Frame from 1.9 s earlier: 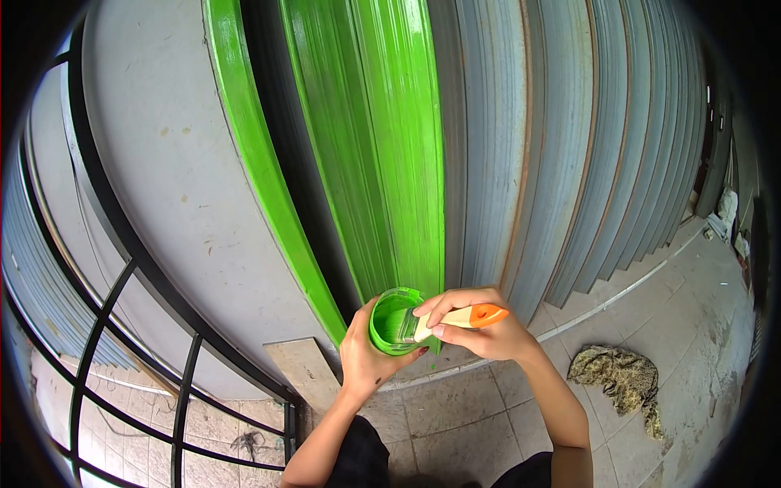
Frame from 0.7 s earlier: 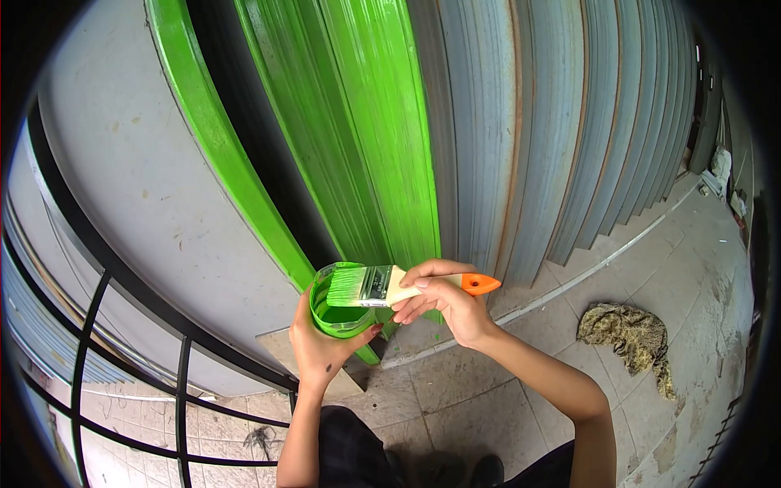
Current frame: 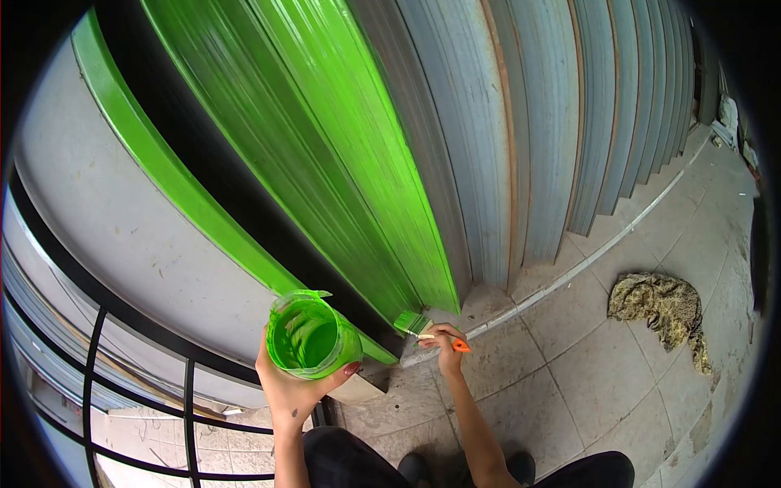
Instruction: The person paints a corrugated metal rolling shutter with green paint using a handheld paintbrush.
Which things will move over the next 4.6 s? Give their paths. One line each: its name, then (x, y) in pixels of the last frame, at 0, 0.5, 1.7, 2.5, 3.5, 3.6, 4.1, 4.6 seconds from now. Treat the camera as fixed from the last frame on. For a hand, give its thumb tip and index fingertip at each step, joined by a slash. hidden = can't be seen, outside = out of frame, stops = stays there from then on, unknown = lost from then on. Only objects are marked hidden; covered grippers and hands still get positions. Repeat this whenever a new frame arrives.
clear plastic jar of green paint: (311, 337) (334, 354) (322, 352) (321, 356) (322, 358) (320, 358) (324, 359) (326, 357)
paintbrush with orange-tipped handle: (432, 332) (425, 334) (417, 313) (430, 308) (434, 342) (429, 340) (435, 327) (442, 325)
left hand: (351, 362)/(303, 319) (367, 382)/(307, 333) (333, 369)/(278, 336) (329, 374)/(277, 337) (332, 376)/(277, 341) (329, 376)/(273, 343) (335, 376)/(278, 340) (335, 376)/(282, 341)
right hand: (438, 331)/(428, 331) (431, 330)/(422, 331) (420, 315)/(411, 316) (431, 308)/(423, 310) (435, 338)/(430, 339) (430, 338)/(426, 339) (436, 325)/(431, 325) (442, 322)/(438, 323)

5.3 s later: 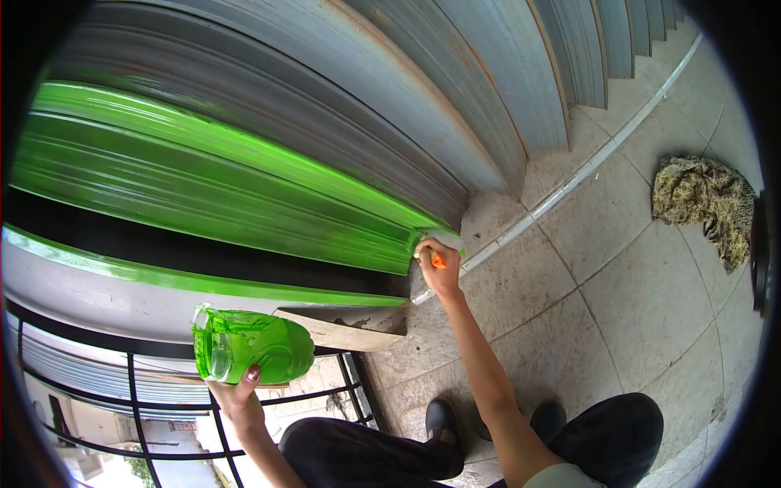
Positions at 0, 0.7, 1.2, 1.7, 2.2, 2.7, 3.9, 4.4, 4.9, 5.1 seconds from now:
paintbrush with orange-tipped handle: (427, 250) (424, 250) (415, 252) (406, 248) (383, 236) (437, 254) (414, 245) (433, 259) (419, 249) (434, 258)
right hand: (421, 248)/(416, 249) (416, 249)/(414, 249) (409, 247)/(406, 250) (410, 246)/(401, 249) (375, 236)/(372, 238) (436, 251)/(433, 253) (407, 242)/(405, 243) (431, 257)/(428, 257) (419, 250)/(414, 249) (434, 256)/(429, 254)

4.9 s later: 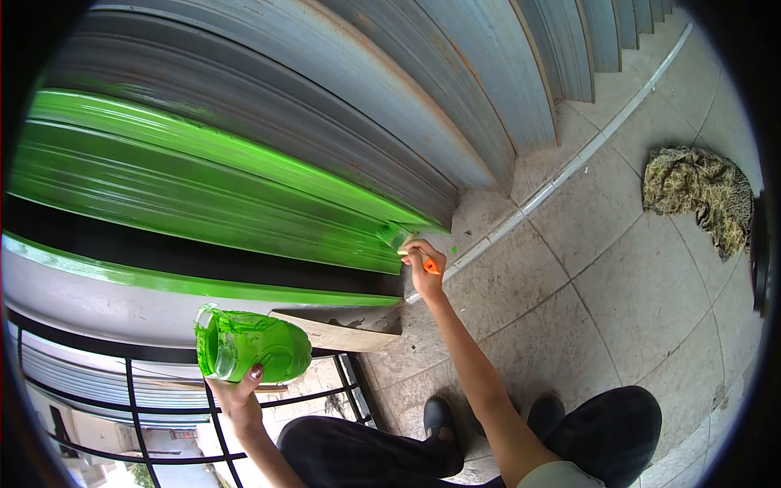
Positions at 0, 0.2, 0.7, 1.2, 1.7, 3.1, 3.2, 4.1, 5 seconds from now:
paintbrush with orange-tipped handle: (410, 248) (426, 256) (419, 256) (409, 254) (381, 249) (423, 258) (427, 258) (417, 259) (394, 250)
right hand: (410, 248)/(405, 248) (426, 254)/(420, 252) (428, 252)/(423, 247) (412, 251)/(409, 246) (387, 246)/(383, 240) (431, 254)/(425, 250) (434, 256)/(429, 251) (423, 256)/(418, 250) (404, 249)/(399, 243)

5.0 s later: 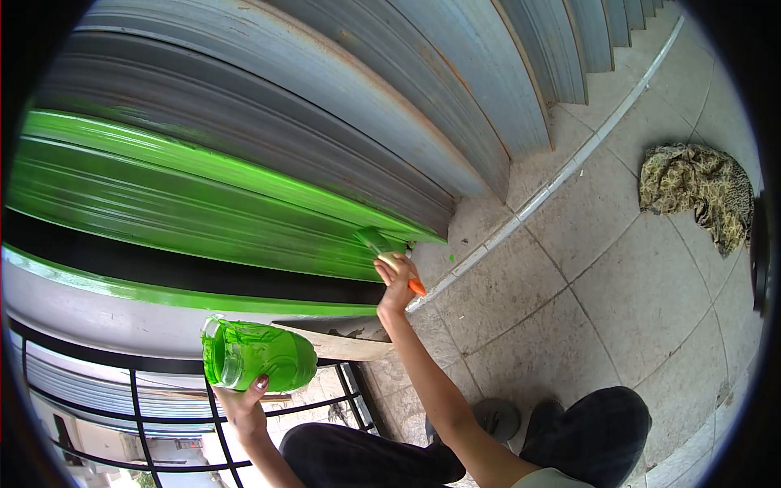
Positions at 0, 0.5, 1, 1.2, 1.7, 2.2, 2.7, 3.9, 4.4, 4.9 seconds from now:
paintbrush with orange-tipped handle: (390, 260) (361, 254) (390, 264) (403, 269) (330, 256) (351, 259) (389, 268) (390, 267) (357, 253) (415, 262)
right hand: (400, 259)/(395, 253) (361, 249)/(357, 242) (396, 264)/(393, 258) (404, 265)/(402, 258) (327, 262)/(327, 246) (344, 258)/(345, 256) (385, 266)/(383, 267) (384, 266)/(385, 268) (347, 251)/(347, 253) (410, 261)/(410, 261)

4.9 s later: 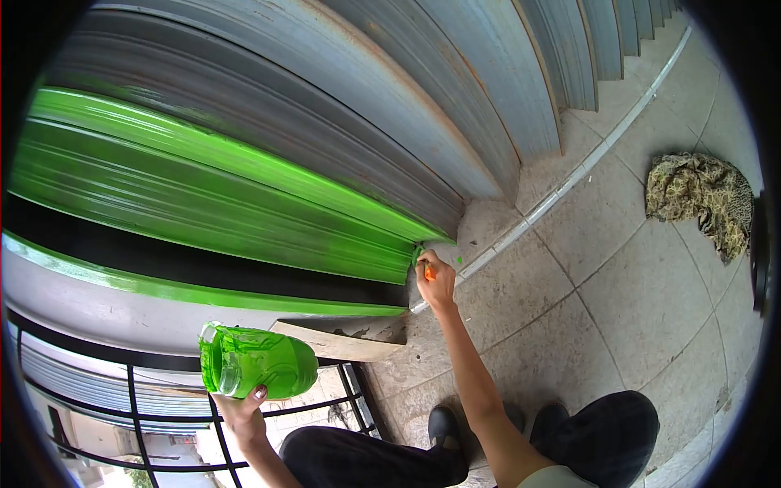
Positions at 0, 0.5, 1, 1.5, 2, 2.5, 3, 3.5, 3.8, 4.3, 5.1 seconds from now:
clear plastic jar of green paint: (257, 362) (260, 360) (257, 363) (259, 358) (259, 341) (324, 295) (450, 325) (422, 324) (395, 330) stops
paintbrush with orange-tipped handle: (425, 262) (383, 268) (385, 267) (391, 268) (288, 228) (144, 277) (388, 313) (414, 339) (393, 350) (409, 348) (423, 316)
left hand: (257, 387)/(225, 351) (261, 386)/(228, 348) (257, 388)/(223, 347) (260, 380)/(226, 343) (291, 361)/(254, 319) (343, 337)/(308, 264) (461, 352)/(445, 301) (436, 338)/(410, 306) (412, 344)/(386, 319) (418, 344)/(398, 320) (421, 347)/(394, 317)
right hand: (419, 261)/(420, 261) (387, 270)/(382, 269) (381, 261)/(379, 264) (397, 265)/(392, 266) (299, 220)/(293, 219) (145, 285)/(147, 272) (384, 315)/(395, 306) (416, 351)/(417, 342) (394, 357)/(395, 351) (402, 352)/(408, 346) (434, 312)/(430, 306)

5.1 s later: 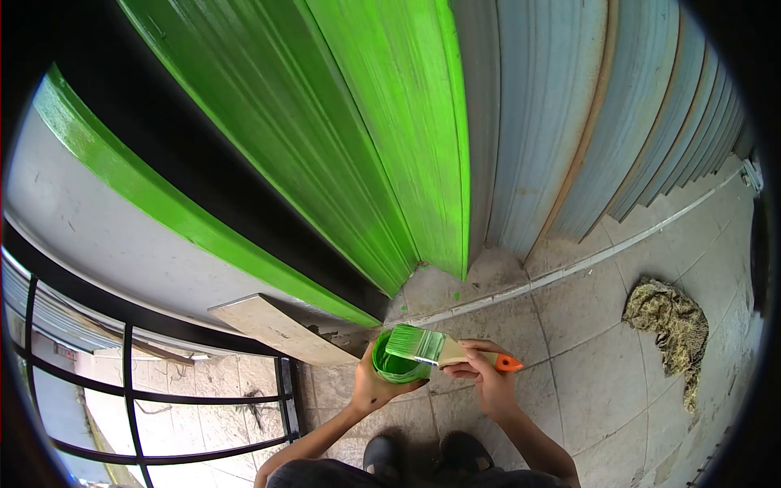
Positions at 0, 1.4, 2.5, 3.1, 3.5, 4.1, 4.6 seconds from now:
clear plastic jar of green paint: (400, 357) (378, 363) (377, 360) (381, 361) (379, 362) (380, 359) (414, 358)
paintbrush with orange-tipped handle: (453, 351) (415, 287) (411, 218) (436, 181) (438, 280) (447, 290) (455, 380)
left hand: (425, 379)/(399, 338) (401, 387)/(373, 344) (401, 382)/(375, 345) (403, 384)/(379, 346) (400, 382)/(379, 342) (403, 383)/(380, 342) (419, 373)/(399, 332)
right hand: (470, 351)/(462, 343) (425, 294)/(414, 289) (419, 226)/(404, 220) (439, 174)/(422, 170) (437, 271)/(429, 269) (452, 291)/(443, 287) (453, 387)/(448, 385)

